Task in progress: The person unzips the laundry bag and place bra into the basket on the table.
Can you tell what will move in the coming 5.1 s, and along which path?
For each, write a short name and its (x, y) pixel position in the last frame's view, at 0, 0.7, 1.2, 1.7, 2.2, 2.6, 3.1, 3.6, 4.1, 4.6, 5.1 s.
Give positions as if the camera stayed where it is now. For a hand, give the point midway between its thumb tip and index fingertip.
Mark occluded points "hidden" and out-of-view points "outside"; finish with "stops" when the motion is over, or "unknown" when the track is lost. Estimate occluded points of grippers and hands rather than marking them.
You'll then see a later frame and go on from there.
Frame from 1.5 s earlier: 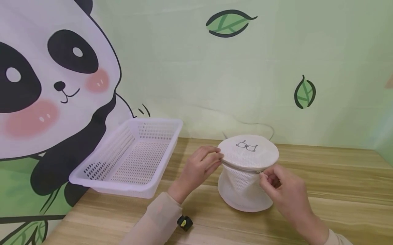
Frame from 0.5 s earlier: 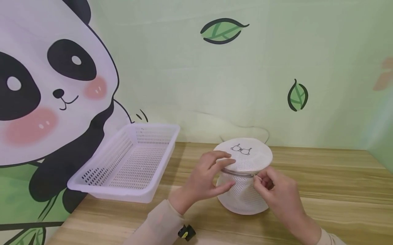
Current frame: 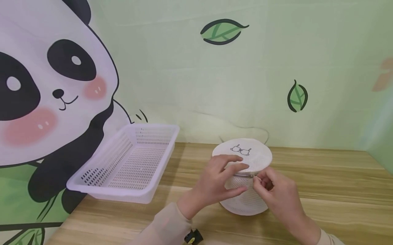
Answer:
left hand: (241, 172) (240, 174) (238, 173) (235, 173) (234, 172) (232, 170) (229, 169) (228, 170) (226, 170) (219, 168) (215, 164)

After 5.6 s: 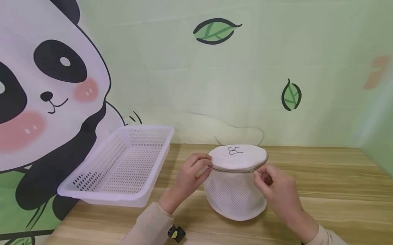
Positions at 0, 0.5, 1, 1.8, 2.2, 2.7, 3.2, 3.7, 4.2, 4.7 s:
white mesh laundry bag: (236, 181) (236, 182) (235, 182) (236, 183) (235, 183) (237, 183) (241, 186) (241, 189) stops
left hand: (208, 163) (205, 160) (203, 159) (205, 159) (212, 163) (227, 168) (236, 168) (238, 170) (236, 170) (233, 171)

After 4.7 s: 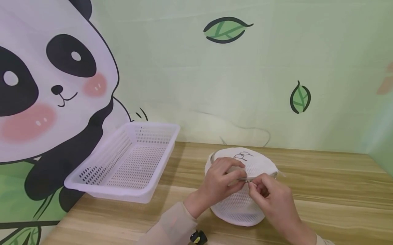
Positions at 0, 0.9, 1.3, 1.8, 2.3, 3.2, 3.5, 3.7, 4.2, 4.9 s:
white mesh laundry bag: (243, 192) (243, 188) (243, 187) (241, 186) (240, 186) stops
left hand: (238, 173) (235, 171) (234, 170) (233, 169) (231, 168) (229, 166) (229, 166) (228, 166) (226, 164) (226, 164)
right hand: (247, 182) (250, 179) (252, 178) (254, 176) (256, 175) (258, 174) (258, 174) (259, 174) (259, 173) (261, 172)

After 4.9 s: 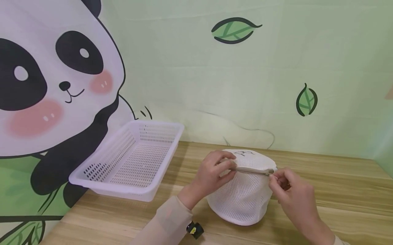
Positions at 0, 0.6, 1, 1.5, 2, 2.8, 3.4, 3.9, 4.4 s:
left hand: (229, 165) (230, 166) (230, 166) (231, 167) (230, 165) (212, 155) (207, 156) (209, 160) (209, 165)

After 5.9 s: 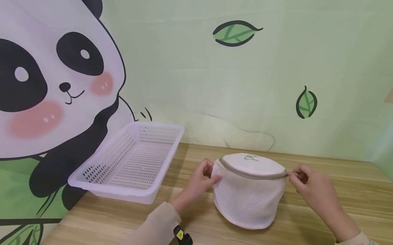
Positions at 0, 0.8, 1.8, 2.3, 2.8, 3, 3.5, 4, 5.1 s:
white mesh laundry bag: (249, 190) (251, 193) (250, 193) (250, 193) (246, 194) stops
left hand: (215, 170) (217, 177) (216, 178) (216, 178) (217, 179) (217, 179) (217, 180) stops
right hand: (281, 171) (285, 175) (281, 160) (259, 155) (240, 167) (238, 172) (238, 176) (239, 180) (243, 182)

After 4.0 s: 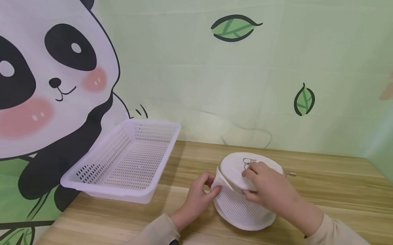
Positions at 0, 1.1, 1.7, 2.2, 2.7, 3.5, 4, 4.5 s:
right hand: (238, 178) (242, 181) (248, 172) (254, 167) (267, 156) (300, 147) (313, 154) (318, 166)

